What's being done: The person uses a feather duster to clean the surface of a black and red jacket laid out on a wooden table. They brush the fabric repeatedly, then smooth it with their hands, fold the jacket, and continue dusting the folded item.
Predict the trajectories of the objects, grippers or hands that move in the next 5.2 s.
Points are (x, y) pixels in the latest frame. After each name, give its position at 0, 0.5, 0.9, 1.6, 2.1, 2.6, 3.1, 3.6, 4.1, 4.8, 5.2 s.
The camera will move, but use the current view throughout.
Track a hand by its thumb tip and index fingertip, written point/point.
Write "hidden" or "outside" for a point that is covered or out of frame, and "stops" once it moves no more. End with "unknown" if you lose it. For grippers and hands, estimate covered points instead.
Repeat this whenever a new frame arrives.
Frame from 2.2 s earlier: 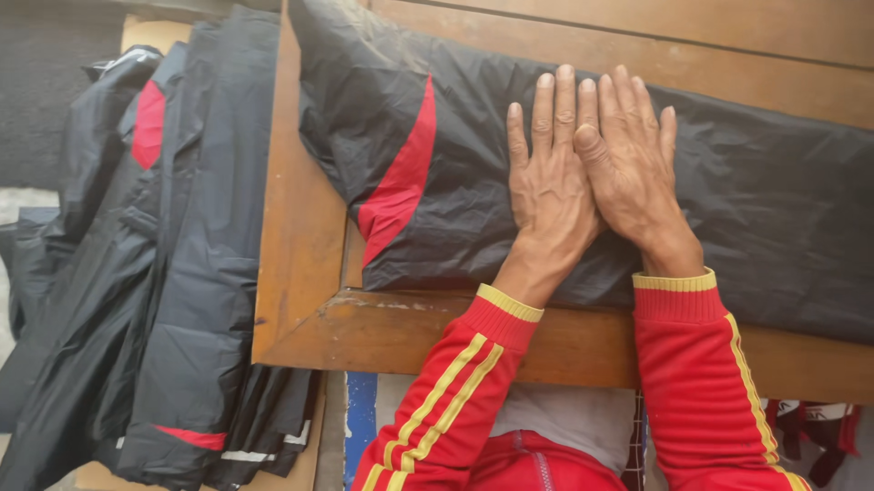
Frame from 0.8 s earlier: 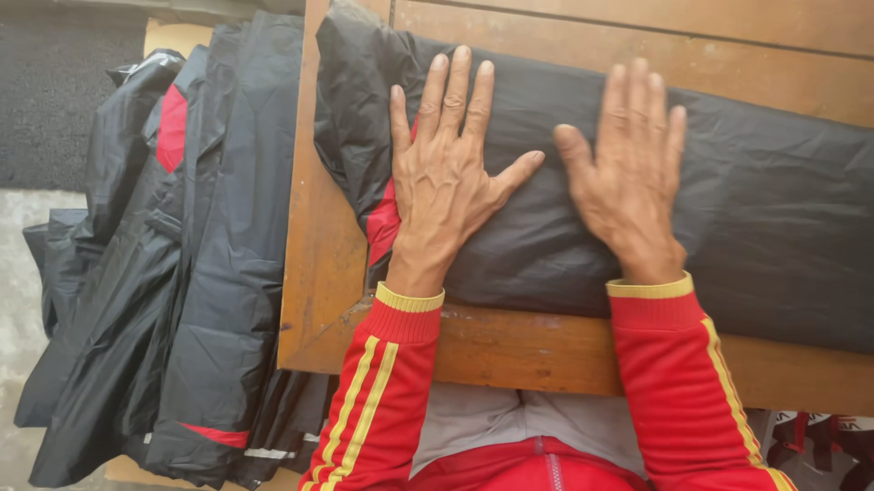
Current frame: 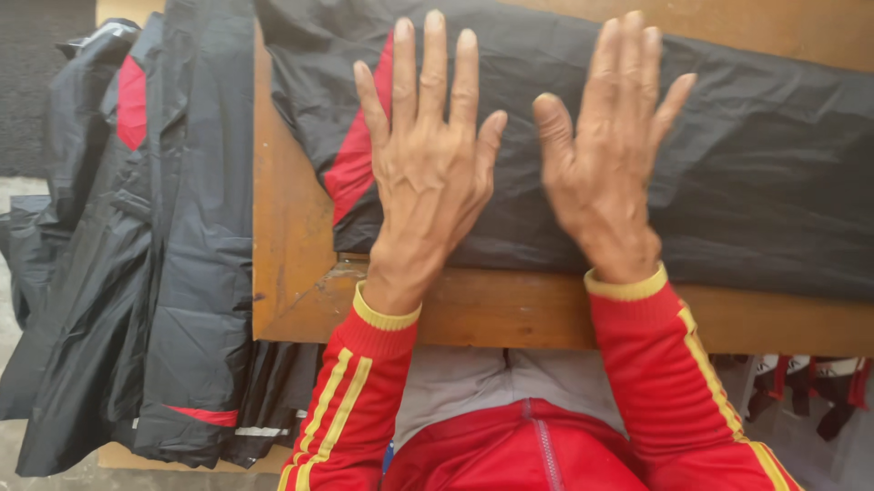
black and red jacket: (649, 157) (643, 168) (596, 161) (618, 147) (613, 146) (597, 142) (538, 133) (515, 127) (515, 127) (501, 123) (487, 122)
left hand: (503, 112)/(470, 35) (522, 173)/(502, 110) (522, 186)/(505, 115) (647, 239)/(634, 161) (665, 262)/(686, 197) (688, 276)/(707, 203) (709, 263)/(749, 218) (716, 269)/(745, 206) (670, 203)/(674, 128) (615, 136)/(611, 59) (609, 133)/(611, 61)
right hand: (540, 101)/(612, 27) (568, 220)/(611, 143) (645, 221)/(683, 140) (768, 180)/(795, 114) (705, 238)/(728, 167) outside (813, 205)/outside (766, 194)/(785, 133) (776, 203)/(796, 138) (693, 199)/(715, 121) (864, 183)/outside

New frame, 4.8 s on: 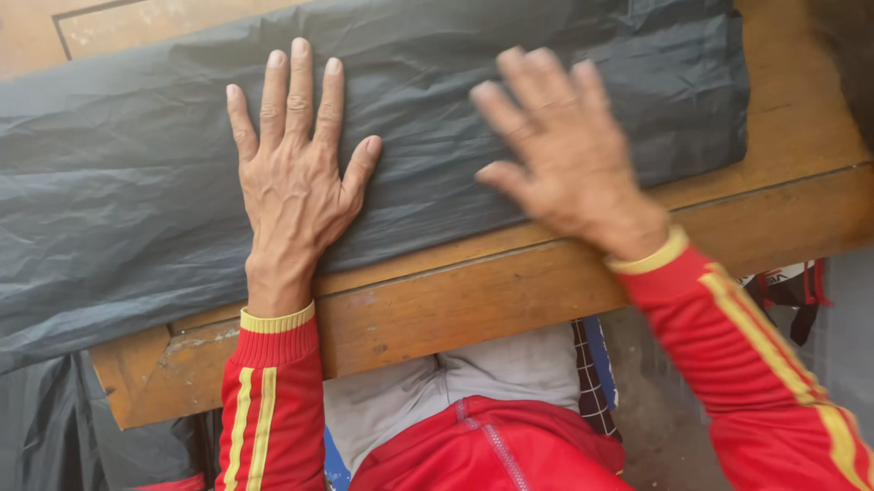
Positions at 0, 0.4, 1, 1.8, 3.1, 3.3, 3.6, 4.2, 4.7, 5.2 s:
black and red jacket: (280, 153) (272, 155) (248, 186) (287, 391) (255, 211) (233, 205) (265, 180) stops
left hand: (379, 137)/(336, 62) (368, 137)/(332, 65) (396, 275)/(356, 197) outside (113, 123)/(80, 95) (372, 109)/(360, 35) (472, 94)/(445, 16) (467, 78)/outside (467, 79)/(442, 1) (512, 78)/outside
right hand: (478, 178)/(480, 89) (610, 123)/(658, 16) (478, 194)/(453, 191) (771, 238)/(795, 155) (423, 43)/(483, 31) (394, 19)/(443, 5) (469, 72)/outside (529, 56)/outside (486, 70)/outside (800, 72)/(839, 22)

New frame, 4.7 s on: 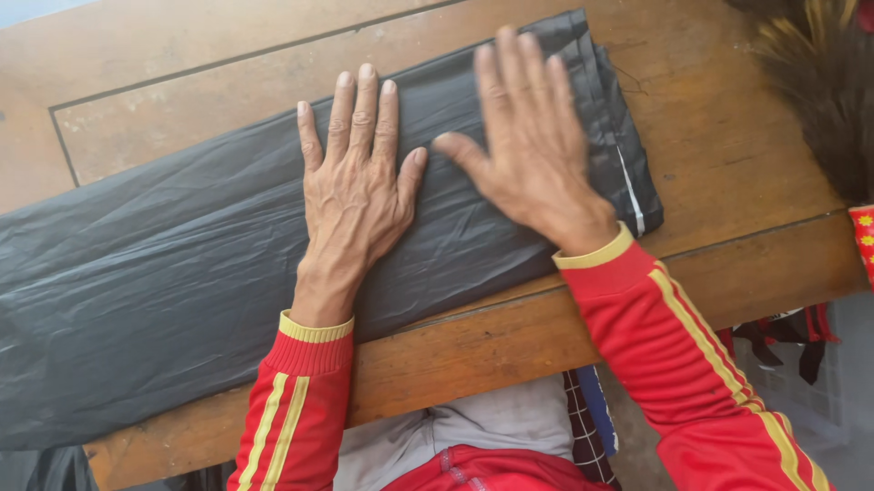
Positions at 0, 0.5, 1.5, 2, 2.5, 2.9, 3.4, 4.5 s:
feather duster with red handle: (826, 85) (826, 85) (499, 185) (595, 115) (630, 104) (456, 153) (416, 166) (523, 122)
left hand: (424, 150)/(394, 83) (463, 151)/(434, 79) (447, 232)/(423, 161) (437, 212)/(395, 137) (446, 204)/(402, 130) (444, 202)/(429, 138) (335, 162)/(316, 102) (385, 143)/(358, 88)
right hand: (438, 144)/(477, 50) (737, 142)/(769, 96) (587, 359)/(594, 307) (613, 294)/(623, 239) (655, 280)/(660, 227) (519, 305)/(516, 260) (472, 322)/(452, 270) (565, 284)/(541, 242)

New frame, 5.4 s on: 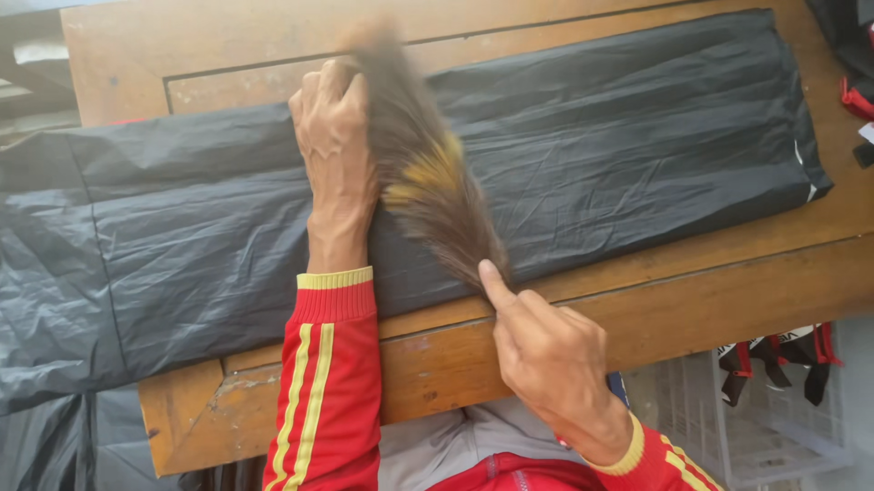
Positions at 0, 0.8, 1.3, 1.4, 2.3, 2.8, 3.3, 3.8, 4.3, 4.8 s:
feather duster with red handle: (434, 198) (664, 125) (500, 169) (618, 129) (476, 174) (461, 177) (657, 129) (624, 146) (458, 194) (629, 124)
left hand: (361, 114)/(366, 106) (391, 93)/(387, 101) (412, 99)/(410, 107) (418, 95)/(413, 103) (355, 144)/(352, 126) (372, 153)/(358, 110) (371, 145)/(353, 103) (361, 149)/(342, 105) (362, 150)/(351, 110) (356, 145)/(341, 102)
right hand: (519, 314)/(494, 263) (687, 246)/(676, 205) (588, 280)/(564, 237) (654, 252)/(643, 211) (570, 286)/(546, 237) (543, 301)/(523, 257) (656, 249)/(652, 207) (641, 263)/(637, 225) (553, 296)/(531, 257) (642, 256)/(638, 214)

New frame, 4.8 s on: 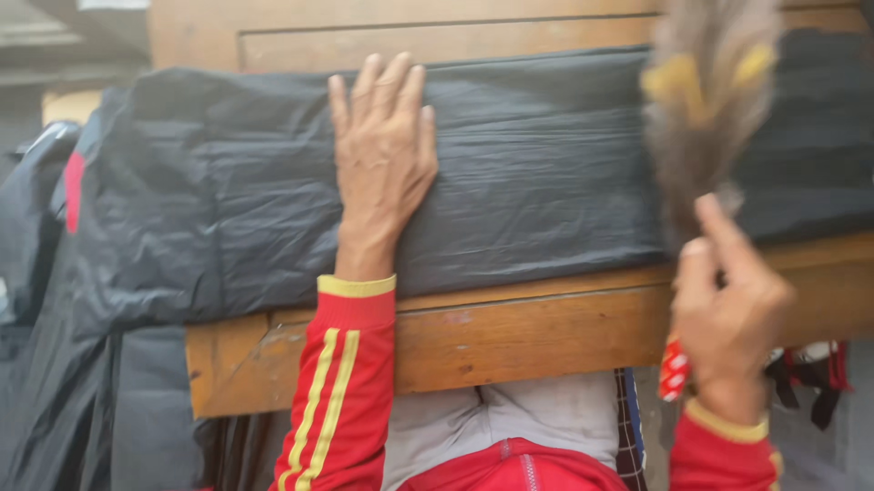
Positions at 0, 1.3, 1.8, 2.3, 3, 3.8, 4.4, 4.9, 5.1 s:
feather duster with red handle: (703, 116) (543, 147) (529, 154) (475, 204) (454, 193) stops
left hand: (428, 111)/(419, 67) (475, 90)/(459, 47) (464, 76)/(448, 37) (477, 79)/(453, 40) (441, 131)/(423, 75) (517, 141)/(459, 73) (377, 129)/(310, 72) (266, 119)/(243, 75) (233, 115)/(224, 74)
right hand: (701, 247)/(701, 206) (581, 275)/(571, 228) (573, 277)/(561, 231) (472, 295)/(460, 240) (469, 56)/(453, 54) (442, 84)/(450, 71) (446, 101)/(447, 70) stops

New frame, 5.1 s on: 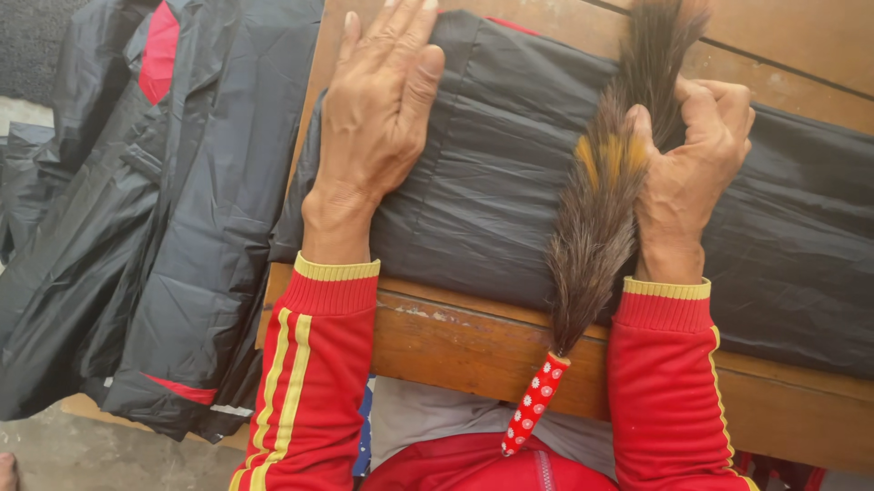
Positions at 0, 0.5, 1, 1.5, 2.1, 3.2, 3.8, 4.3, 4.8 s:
feather duster with red handle: (601, 198) (601, 198) (601, 198) (601, 198) (601, 198) (349, 163) (354, 191) (429, 148) (679, 132)
left hand: (435, 58)/(433, 1) (691, 208)/(720, 94) (722, 196)/(702, 88) (548, 105)/(501, 2) (510, 82)/(464, 6) (377, 372)/(395, 335) (364, 381)/(379, 360) (437, 373)/(426, 323) (718, 326)/(704, 236)
right hand: (635, 114)/(658, 85) (644, 109)/(670, 78) (649, 96)/(665, 77) (646, 120)/(663, 82) (575, 109)/(578, 66) (662, 70)/(604, 45) (688, 73)/(620, 41) (731, 101)/(645, 75) (738, 105)/(709, 130)

